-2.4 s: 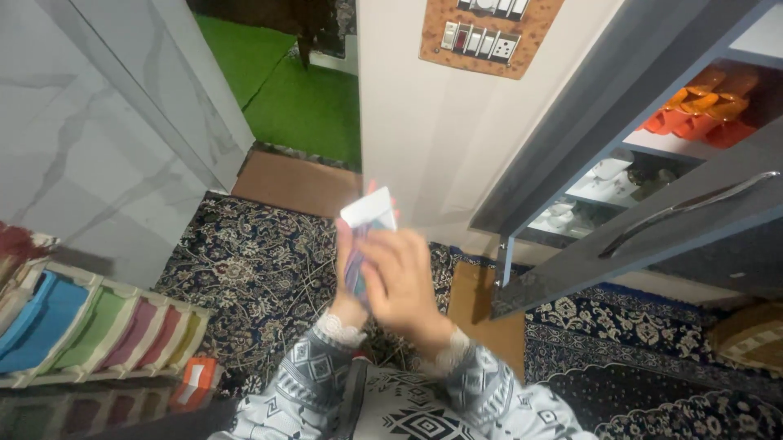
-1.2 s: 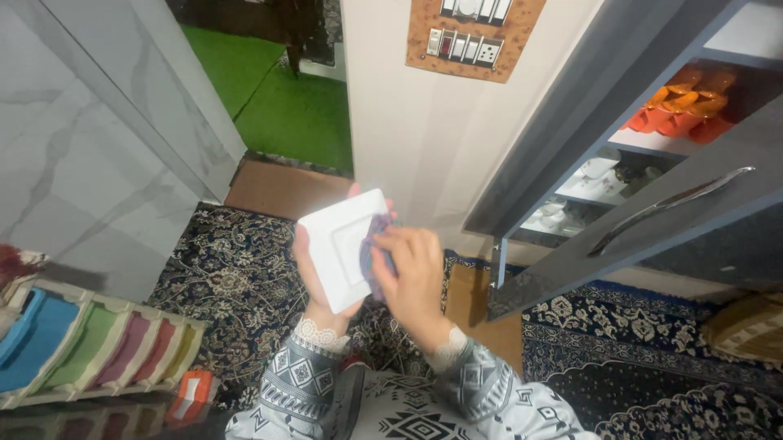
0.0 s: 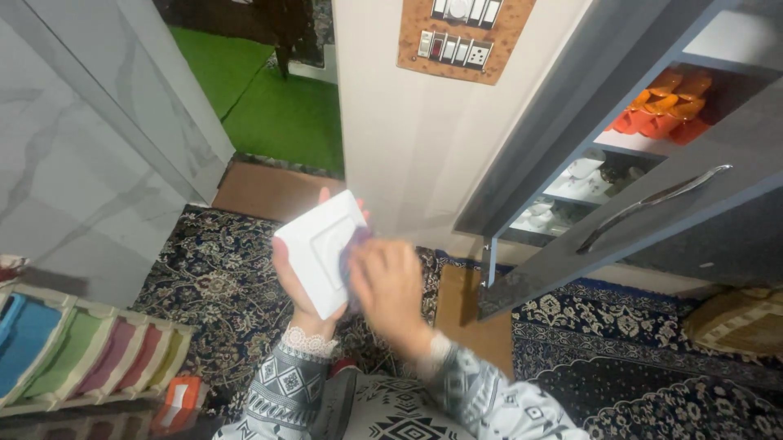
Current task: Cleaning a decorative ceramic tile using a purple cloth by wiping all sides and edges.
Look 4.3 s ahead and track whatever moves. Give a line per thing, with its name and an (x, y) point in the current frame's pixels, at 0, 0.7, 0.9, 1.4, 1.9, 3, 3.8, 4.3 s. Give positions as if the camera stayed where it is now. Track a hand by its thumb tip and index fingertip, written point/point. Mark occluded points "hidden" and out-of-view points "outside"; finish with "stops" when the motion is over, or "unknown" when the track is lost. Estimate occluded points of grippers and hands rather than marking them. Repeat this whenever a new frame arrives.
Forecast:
white square patterned ceramic tile: (325, 253) (315, 249) (320, 244) (370, 239) (375, 250) (371, 239) (383, 251) (355, 233)
purple and teal cloth: (355, 259) (344, 257) (337, 280) (414, 264) (436, 260) (351, 254) (364, 280) (355, 281)
left hand: (271, 234)/(332, 191) (260, 229)/(318, 187) (257, 223)/(318, 186) (298, 229)/(339, 207) (322, 215)/(370, 214) (316, 223)/(357, 224) (334, 225)/(370, 233) (303, 221)/(339, 209)
right hand: (352, 268)/(356, 252) (341, 263)/(347, 243) (329, 315)/(331, 277) (404, 266)/(406, 248) (419, 248)/(426, 233) (343, 288)/(342, 251) (362, 322)/(350, 283) (352, 319)/(343, 282)

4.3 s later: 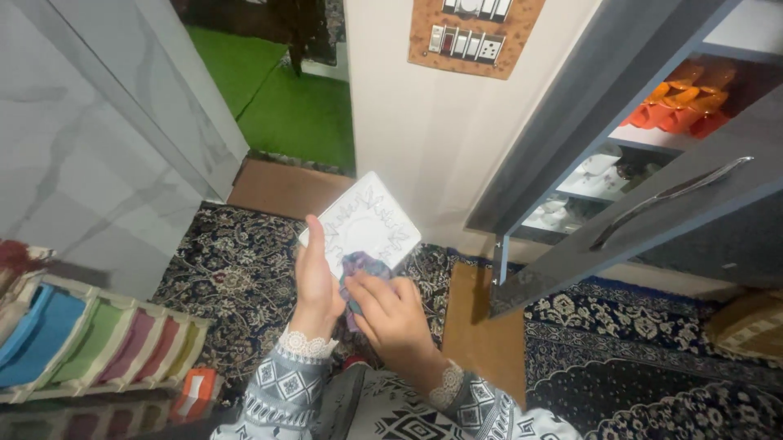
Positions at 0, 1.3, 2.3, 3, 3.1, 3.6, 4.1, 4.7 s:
white square patterned ceramic tile: (361, 232) (379, 240) (379, 274) (382, 258) (372, 247) (379, 228) (367, 251) (356, 244)
purple and teal cloth: (361, 280) (437, 246) (423, 254) (457, 234) (448, 244) (414, 277) (427, 235) (366, 230)
left hand: (310, 221)/(345, 209) (320, 243)/(352, 219) (365, 234)/(383, 238) (347, 236)/(371, 239) (325, 230)/(358, 229) (313, 245)/(335, 205) (309, 225)/(361, 212) (291, 232)/(352, 208)
right hand: (358, 318)/(349, 281) (430, 227)/(430, 216) (404, 243)/(412, 231) (479, 205)/(465, 204) (452, 217)/(446, 208) (407, 251)/(404, 239) (414, 226)/(444, 207) (370, 251)/(372, 219)

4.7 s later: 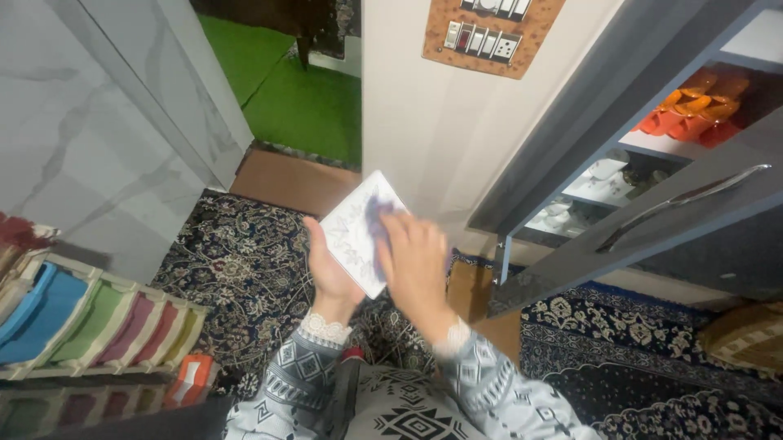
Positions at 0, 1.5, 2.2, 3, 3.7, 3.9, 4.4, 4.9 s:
white square patterned ceramic tile: (368, 233) (341, 219) (344, 221) (372, 229) (395, 245) (391, 242) (399, 250) (389, 256)
purple and teal cloth: (380, 220) (346, 243) (349, 262) (433, 234) (456, 232) (460, 228) (417, 210) (402, 220)
left hand: (305, 218)/(366, 198) (271, 207)/(321, 195) (280, 217)/(323, 191) (302, 235)/(351, 196) (359, 211)/(398, 210) (356, 209)/(398, 204) (351, 212)/(406, 200) (338, 220)/(396, 211)
right hand: (383, 241)/(387, 209) (320, 273)/(312, 248) (355, 275)/(354, 246) (426, 225)/(449, 214) (432, 229)/(446, 217) (463, 215)/(482, 194) (417, 213)/(430, 179) (400, 227)/(403, 207)

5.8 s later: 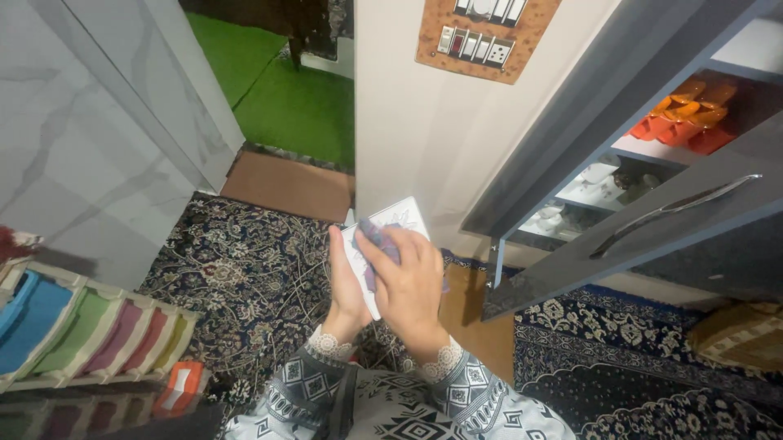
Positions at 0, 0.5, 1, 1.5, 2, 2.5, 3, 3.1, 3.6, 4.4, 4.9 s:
white square patterned ceramic tile: (387, 252) (384, 247) (376, 243) (373, 256) (382, 268) (384, 270) (378, 266) (378, 266) (393, 251) (374, 243) (394, 244)
purple and teal cloth: (385, 248) (381, 242) (365, 278) (396, 197) (378, 230) (379, 232) (384, 227) (385, 227) (364, 248) (397, 219) (380, 230)
left hand: (328, 229)/(387, 223) (327, 230)/(378, 219) (309, 231)/(359, 220) (315, 240)/(373, 217) (331, 235)/(373, 219) (333, 238)/(375, 223) (327, 231)/(374, 218) (327, 233)/(376, 218) (330, 229)/(379, 219) (319, 221)/(380, 203) (335, 224)/(388, 220)
right hand: (377, 270)/(359, 237) (374, 257)/(357, 229) (363, 298)/(352, 270) (389, 219)/(399, 196) (364, 236)/(367, 212) (368, 235)/(373, 218) (376, 229)/(379, 210) (383, 224)/(391, 210) (358, 262)/(360, 250) (394, 228)/(400, 213) (378, 239)/(381, 223)

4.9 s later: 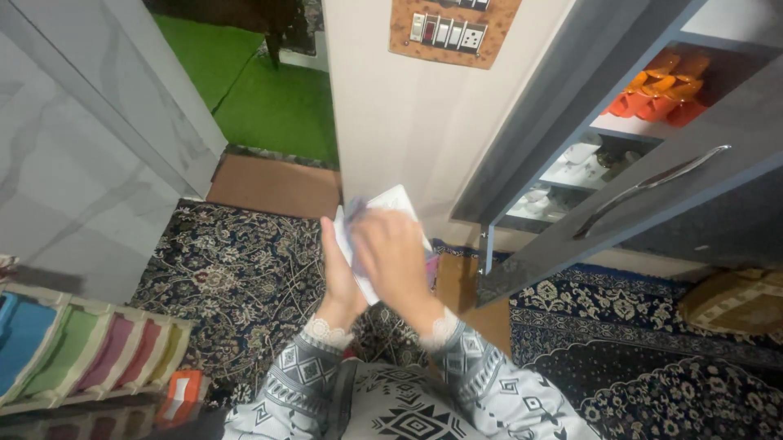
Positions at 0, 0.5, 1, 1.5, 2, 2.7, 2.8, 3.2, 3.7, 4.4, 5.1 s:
white square patterned ceramic tile: (382, 240) (382, 243) (525, 278) (692, 317) outside outside outside outside outside outside outside
purple and teal cloth: (365, 226) (442, 266) (545, 348) (736, 385) outside outside outside outside outside outside outside
left hand: (321, 222)/(374, 216) (313, 215)/(374, 205) (452, 228)/(521, 233) (620, 248)/(678, 271) outside outside outside outside outside (775, 9)/outside (776, 13)/outside
right hand: (364, 235)/(366, 219) (443, 261)/(447, 247) (536, 333)/(545, 315) (701, 375)/(697, 358) outside outside outside outside outside outside outside

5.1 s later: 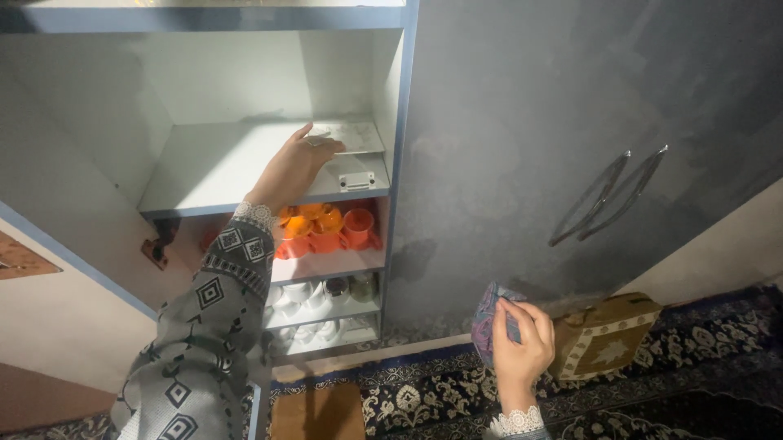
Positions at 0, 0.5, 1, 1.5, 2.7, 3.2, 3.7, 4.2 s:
purple and teal cloth: (492, 323) (491, 325) (491, 324) (485, 327) outside (108, 410) (14, 430) outside
left hand: (325, 157)/(341, 147) (324, 158)/(340, 148) (326, 161)/(342, 151) (323, 160)/(332, 143) outside/(248, 421) outside outside outside
right hand: (500, 307)/(504, 301) (499, 311)/(503, 303) (501, 310)/(506, 304) (493, 311)/(498, 304) outside (109, 400)/(100, 396) (5, 416)/(7, 404) outside

